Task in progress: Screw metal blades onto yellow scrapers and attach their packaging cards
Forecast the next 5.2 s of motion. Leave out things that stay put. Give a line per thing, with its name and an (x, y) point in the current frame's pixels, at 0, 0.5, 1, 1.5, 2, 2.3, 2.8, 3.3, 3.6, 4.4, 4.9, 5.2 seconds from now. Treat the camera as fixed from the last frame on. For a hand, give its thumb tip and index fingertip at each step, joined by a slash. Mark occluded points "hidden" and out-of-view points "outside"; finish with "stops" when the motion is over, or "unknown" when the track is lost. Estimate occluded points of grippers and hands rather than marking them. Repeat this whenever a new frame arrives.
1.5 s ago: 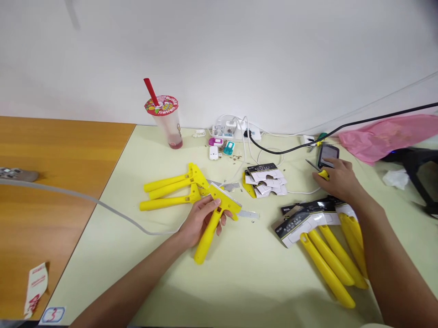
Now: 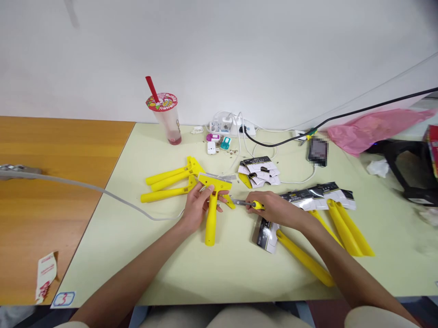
yellow scraper: (213, 208) (212, 208) (215, 212) (215, 212) (216, 214) (217, 216) (227, 216) (237, 229) (236, 230) (235, 233) (233, 236) (238, 236)
green and yellow screwdriver: (256, 205) (263, 198) (260, 195) (270, 187) (246, 191) (249, 190) (263, 192) (267, 202) (263, 201) (259, 203) stops
metal blade: (240, 202) (230, 195) (218, 185) (219, 183) (215, 183) (221, 185) (230, 187) (235, 201) (233, 200) (233, 203) (231, 207) (231, 207)
yellow scraper with packaging card: (293, 249) (290, 247) (305, 261) (311, 248) (304, 244) stops
left hand: (216, 185)/(215, 182) (216, 185)/(214, 182) (219, 190)/(219, 183) (219, 190)/(219, 185) (221, 191)/(219, 188) (223, 194)/(223, 190) (224, 194)/(222, 191) (218, 205)/(216, 205) (217, 204)/(219, 203) (224, 204)/(221, 203) (226, 211)/(224, 199) (224, 209)/(225, 200)
right hand: (249, 208)/(249, 210) (260, 200)/(256, 202) (237, 194)/(254, 199) (245, 185)/(264, 193) (226, 190)/(242, 198) (228, 195)/(246, 196) (237, 196)/(257, 196) (244, 209)/(260, 206) (239, 207)/(257, 206) (237, 207)/(253, 207) (239, 210)/(253, 209) (240, 207)/(253, 210)

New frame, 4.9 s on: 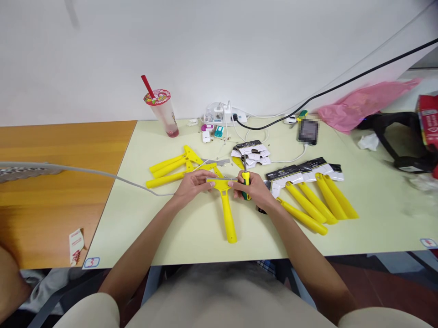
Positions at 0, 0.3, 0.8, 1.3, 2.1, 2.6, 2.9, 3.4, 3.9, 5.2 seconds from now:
yellow scraper: (226, 206) (230, 206) (229, 201) (228, 200) (228, 198) (227, 198) (228, 198) (228, 197) (228, 194) (237, 180)
green and yellow screwdriver: (246, 178) (245, 177) (248, 176) (244, 179) (241, 181) (241, 181) (241, 181) (241, 180) (244, 178) (256, 183)
metal blade: (221, 179) (221, 179) (221, 175) (221, 174) (220, 173) (220, 172) (220, 172) (218, 172) (225, 167) (242, 160)
left hand: (218, 185)/(217, 177) (217, 184)/(218, 178) (213, 178)/(215, 173) (213, 178)/(215, 173) (212, 177)/(214, 172) (211, 177)/(213, 172) (210, 177)/(213, 171) (205, 171)/(212, 166) (214, 187)/(210, 171) (230, 191)/(248, 168)
right hand: (229, 183)/(243, 184) (229, 179)/(243, 184) (230, 181)/(244, 181) (226, 185)/(241, 183) (223, 186)/(239, 186) (224, 188)/(239, 186) (224, 188)/(239, 186) (225, 186)/(239, 185) (229, 185)/(242, 184) (244, 182)/(249, 180)

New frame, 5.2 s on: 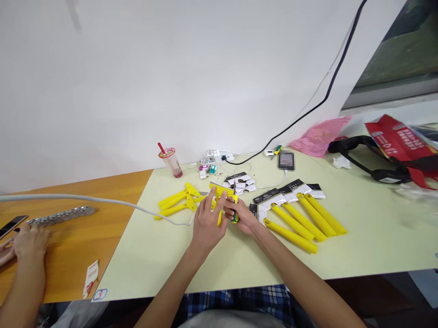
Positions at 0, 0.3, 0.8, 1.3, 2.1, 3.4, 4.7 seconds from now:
yellow scraper: (221, 202) (223, 200) (203, 214) (202, 210) (201, 209) (201, 211) (180, 197)
green and yellow screwdriver: (235, 203) (235, 205) (234, 189) (210, 175) (210, 177) (210, 178) (218, 179)
metal blade: (222, 186) (226, 187) (207, 188) (216, 189) (214, 191) (214, 192) (186, 177)
left hand: (219, 214)/(226, 192) (218, 215)/(227, 192) (210, 217)/(203, 191) (201, 216)/(207, 191) (200, 217)/(206, 198) (199, 219)/(205, 199) (181, 202)/(180, 183)
right hand: (222, 202)/(232, 202) (220, 201)/(233, 202) (216, 192)/(231, 196) (206, 186)/(208, 185) (210, 184)/(211, 185) (209, 185)/(210, 185) (215, 185)/(224, 185)

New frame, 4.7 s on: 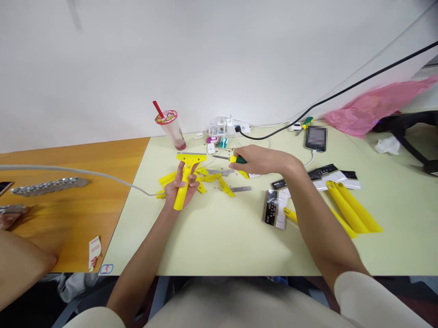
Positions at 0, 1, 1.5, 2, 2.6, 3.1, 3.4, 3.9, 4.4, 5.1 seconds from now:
yellow scraper: (185, 179) (189, 180) (190, 180) (190, 180) (198, 185) (208, 192) (213, 196) stops
green and yellow screwdriver: (235, 159) (234, 172) (231, 173) (232, 171) (241, 164) (242, 160) (238, 161) stops
metal blade: (192, 154) (197, 157) (197, 157) (198, 157) (210, 162) (223, 170) (229, 176) stops
left hand: (187, 185)/(184, 160) (191, 185)/(189, 160) (192, 186)/(190, 162) (193, 186)/(191, 162) (201, 190)/(199, 168) (209, 198)/(212, 176) (212, 203)/(217, 180) stops
right hand: (231, 166)/(241, 166) (239, 176)/(233, 172) (235, 175)/(231, 174) (235, 175)/(232, 173) (245, 168)/(240, 163) (246, 163)/(240, 157) (241, 165)/(236, 159) stops

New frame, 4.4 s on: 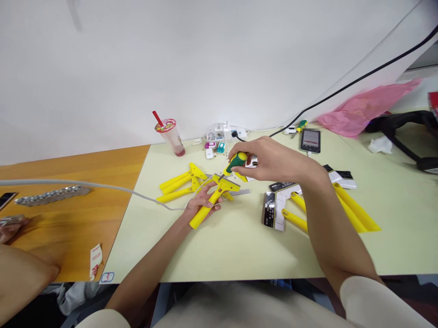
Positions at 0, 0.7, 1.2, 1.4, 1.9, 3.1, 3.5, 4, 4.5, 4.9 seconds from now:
green and yellow screwdriver: (233, 165) (233, 166) (232, 167) (232, 168) (231, 170) (224, 164) (221, 168) (220, 176) (220, 179) (221, 174)
left hand: (212, 207)/(216, 184) (211, 206)/(216, 184) (212, 207)/(217, 184) (213, 207)/(217, 184) (214, 207)/(218, 184) (214, 206)/(217, 184) (213, 204)/(216, 182) (217, 207)/(220, 184) (220, 205)/(222, 182) (221, 203)/(221, 182)
right hand: (237, 169)/(231, 164) (237, 170)/(231, 164) (236, 171)/(232, 166) (235, 172)/(231, 169) (232, 176)/(228, 174) (219, 171)/(220, 170) (223, 174)/(215, 171) (218, 185)/(211, 178) (212, 188)/(215, 184) (221, 184)/(214, 176)

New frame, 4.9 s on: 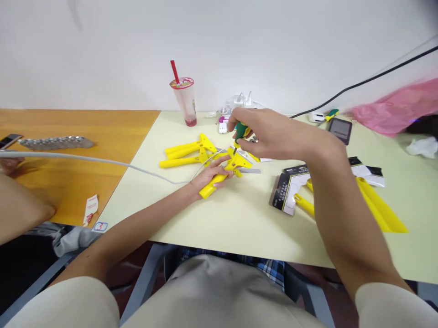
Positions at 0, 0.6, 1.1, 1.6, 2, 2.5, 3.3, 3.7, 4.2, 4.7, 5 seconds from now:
right hand: (237, 145)/(230, 135) (232, 137)/(229, 130) (229, 137)/(231, 129) (232, 141)/(231, 131) (236, 142)/(230, 132) (238, 146)/(223, 133) (233, 143)/(225, 132) (237, 144)/(227, 132) (237, 145)/(226, 136) (239, 151)/(223, 136) (241, 150)/(223, 137)

